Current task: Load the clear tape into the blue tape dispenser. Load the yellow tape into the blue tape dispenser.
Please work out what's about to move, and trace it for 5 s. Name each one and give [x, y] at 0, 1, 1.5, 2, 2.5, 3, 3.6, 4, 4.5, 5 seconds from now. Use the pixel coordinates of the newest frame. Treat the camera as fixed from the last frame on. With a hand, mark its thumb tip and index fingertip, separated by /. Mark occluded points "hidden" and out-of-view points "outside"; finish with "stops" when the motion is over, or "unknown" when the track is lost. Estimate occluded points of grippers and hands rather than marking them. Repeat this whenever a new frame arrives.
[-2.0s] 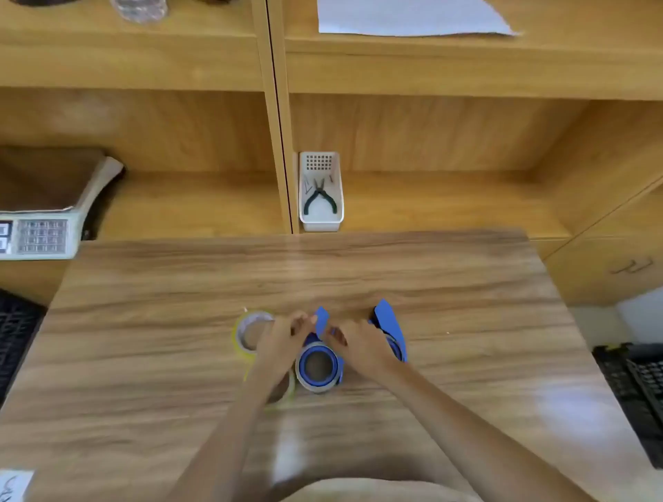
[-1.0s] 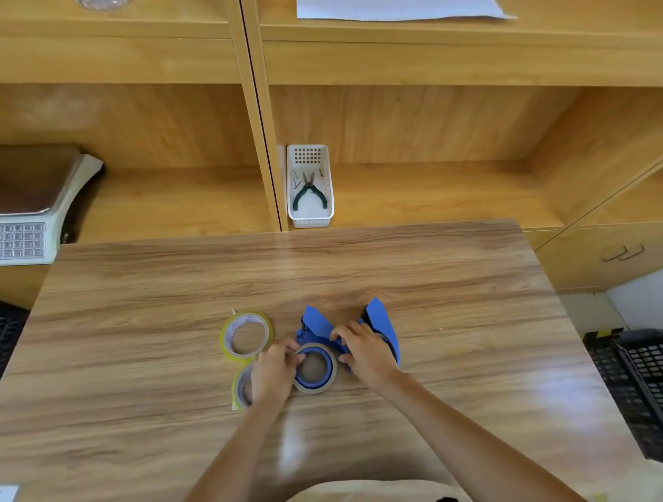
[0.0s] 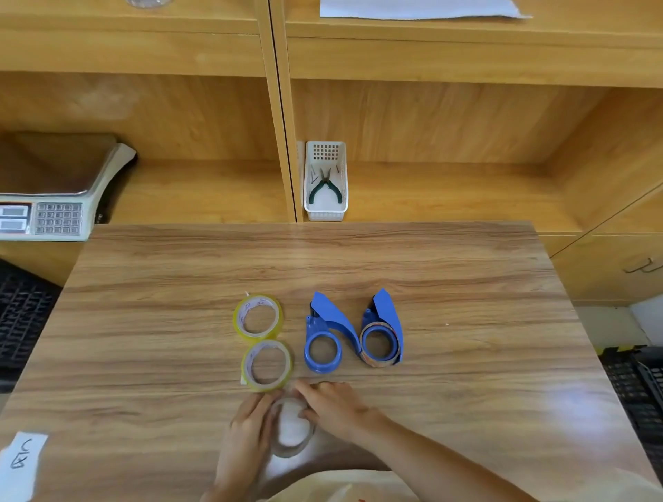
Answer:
brown cardboard tape core: [379, 345] [384, 343] [385, 343] [390, 342] [310, 392] [288, 427] [287, 433] stops
clear yellowish tape roll: [267, 365] [267, 365] [267, 365] [267, 365] [267, 365] [267, 365] [268, 364] [278, 356] [326, 348] [326, 350]
left hand: [277, 411]/[285, 398] [372, 332]/[362, 325] [376, 327]/[366, 325] [378, 325]/[373, 331] [293, 378]/[286, 379] [271, 412]/[268, 414] [248, 365]/[241, 368] [260, 357]/[253, 351] [306, 351]/[304, 338] [316, 327]/[317, 318]
right hand: [300, 411]/[300, 389] [394, 343]/[393, 311] [413, 338]/[406, 308] [410, 336]/[401, 312] [330, 376]/[330, 368] [301, 404]/[298, 392] [312, 371]/[282, 357] [317, 364]/[294, 355] [341, 368]/[334, 359] [339, 371]/[329, 365]

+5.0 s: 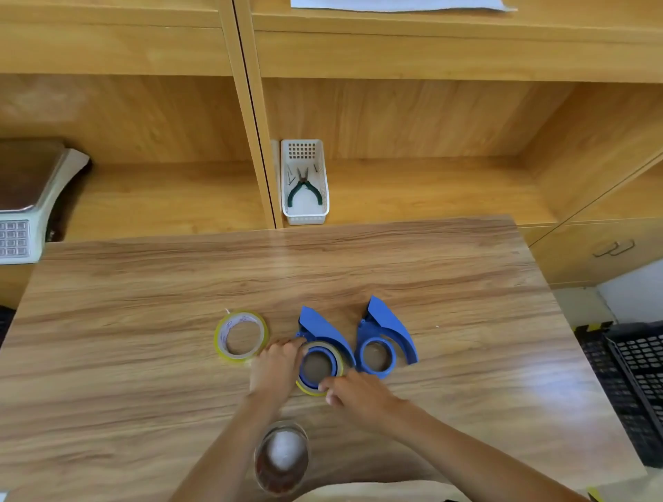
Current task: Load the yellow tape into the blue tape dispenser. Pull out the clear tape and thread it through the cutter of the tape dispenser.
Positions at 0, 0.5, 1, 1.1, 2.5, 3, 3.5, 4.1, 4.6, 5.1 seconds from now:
yellow tape roll: [241, 336] [241, 336] [249, 342] [255, 337] [382, 359] stops
left hand: [306, 344]/[306, 333] [224, 343]/[210, 337] [232, 349]/[215, 343] [236, 345]/[219, 336] [373, 368]/[350, 356] [374, 382]/[369, 357] [373, 391]/[371, 355] [304, 369]/[304, 337] [306, 374]/[308, 335] [301, 363]/[285, 328]
right hand: [334, 389]/[322, 383] [286, 348]/[259, 326] [296, 342]/[267, 333] [307, 337]/[273, 336] [414, 354]/[400, 353] [423, 343]/[407, 328] [412, 369]/[405, 327] [358, 368]/[343, 328] [342, 362]/[337, 319] [336, 349]/[332, 319]

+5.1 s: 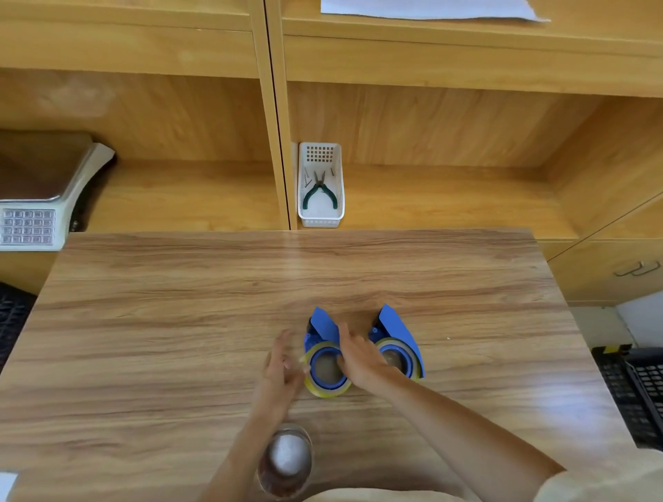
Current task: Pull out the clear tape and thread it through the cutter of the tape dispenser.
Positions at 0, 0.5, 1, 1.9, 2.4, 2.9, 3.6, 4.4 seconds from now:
blue tape dispenser: [324, 344] [325, 320] [329, 320] [330, 330] [338, 342] [340, 349] [348, 343] [352, 340]
clear yellowish tape roll: [327, 370] [316, 351] [324, 353] [336, 371] [340, 381] [343, 385] [342, 382] [344, 377]
left hand: [308, 367]/[294, 330] [317, 347]/[324, 335] [323, 326]/[322, 349] [331, 337]/[312, 306] [345, 348]/[330, 307] [356, 368]/[332, 308] [348, 355]/[333, 303] [347, 378]/[341, 313]
right hand: [344, 355]/[342, 324] [324, 343]/[331, 312] [339, 328]/[340, 283] [337, 324]/[344, 333] [349, 319]/[350, 331] [353, 315]/[354, 326] [356, 306]/[354, 311] [364, 304]/[361, 307]

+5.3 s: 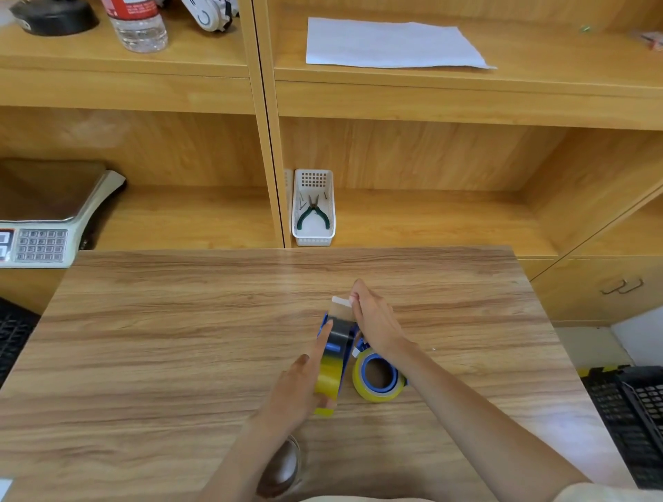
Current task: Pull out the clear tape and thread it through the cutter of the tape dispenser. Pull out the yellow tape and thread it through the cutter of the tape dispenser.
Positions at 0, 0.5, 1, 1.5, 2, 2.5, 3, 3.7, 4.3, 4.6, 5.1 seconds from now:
blue tape dispenser: [338, 347] [335, 349] [329, 351] [323, 343] [320, 357] [309, 353] [307, 351] [319, 355] [315, 345] stops
blue tape dispenser: [378, 366] [378, 366] [378, 366] [378, 366] [378, 366] [378, 366] [378, 366] [383, 356] [392, 345] [381, 333] [372, 343]
clear yellowish tape roll: [327, 383] [325, 385] [319, 382] [314, 374] [312, 380] [303, 373] [304, 373] [312, 379] [301, 378] stops
yellow tape roll: [378, 376] [378, 376] [378, 376] [378, 376] hidden hidden hidden [382, 376] [373, 366] [361, 358] [351, 368]
left hand: [339, 398]/[329, 320] [338, 381]/[325, 319] [318, 366]/[317, 314] [314, 378]/[312, 314] [309, 360]/[305, 317] [289, 382]/[301, 324] [290, 378]/[301, 328] [302, 365]/[317, 347] [342, 357]/[338, 335] [349, 342]/[335, 312] [343, 344]/[324, 307]
right hand: [360, 297]/[358, 304] [363, 299]/[361, 306] [353, 311]/[354, 314] [350, 324]/[338, 322] [315, 349]/[331, 319] [304, 339]/[320, 322] [307, 344]/[323, 314] [372, 340]/[366, 314] [382, 351]/[371, 306] [368, 339]/[363, 291] [349, 338]/[348, 326]

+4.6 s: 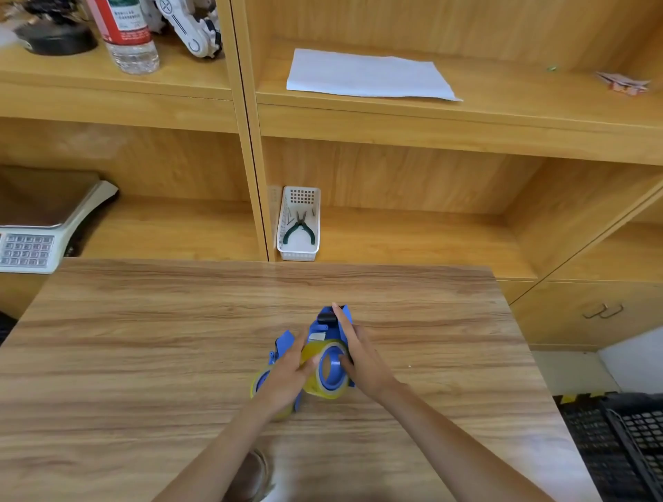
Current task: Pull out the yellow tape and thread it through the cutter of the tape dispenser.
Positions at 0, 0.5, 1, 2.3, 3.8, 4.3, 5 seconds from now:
blue tape dispenser: [333, 342] [324, 349] [318, 348] [326, 360] [328, 368] [331, 367] [327, 363]
yellow tape roll: [324, 368] [313, 378] [313, 379] [317, 392] [318, 404] [319, 399] [316, 395]
left hand: [320, 355]/[309, 325] [314, 357]/[298, 319] [322, 364]/[298, 322] [331, 370]/[321, 318] [322, 407]/[323, 336] [324, 401]/[326, 330] [314, 390]/[315, 324]
right hand: [340, 353]/[336, 304] [320, 351]/[321, 338] [320, 344]/[325, 346] [335, 339]/[331, 340] [345, 323]/[345, 332] [352, 319]/[350, 326] [345, 344]/[340, 338]

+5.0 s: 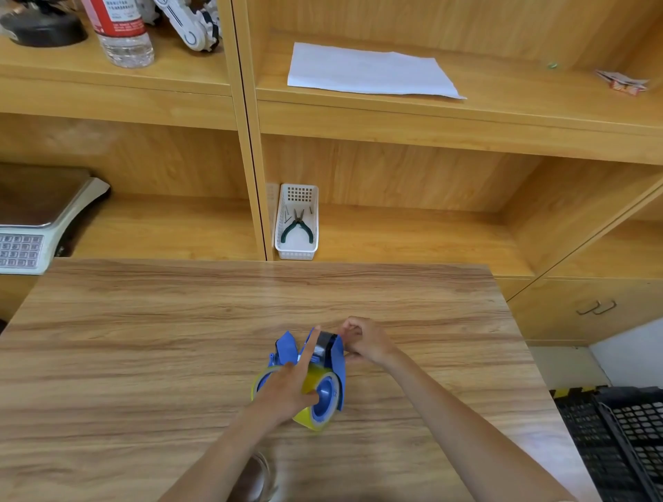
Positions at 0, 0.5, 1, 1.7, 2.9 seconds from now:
blue tape dispenser: [329, 365] [327, 357] [348, 362] [348, 367] [340, 369]
yellow tape roll: [318, 398] [318, 387] [338, 387] [342, 390] [336, 391]
left hand: [316, 393]/[317, 326] [318, 381]/[313, 318] [330, 372]/[327, 321] [329, 387]/[332, 338] [315, 398]/[312, 356]
right hand: [346, 346]/[341, 339] [322, 355]/[336, 339] [342, 346]/[353, 341] [340, 352]/[354, 345] [339, 349]/[350, 354]

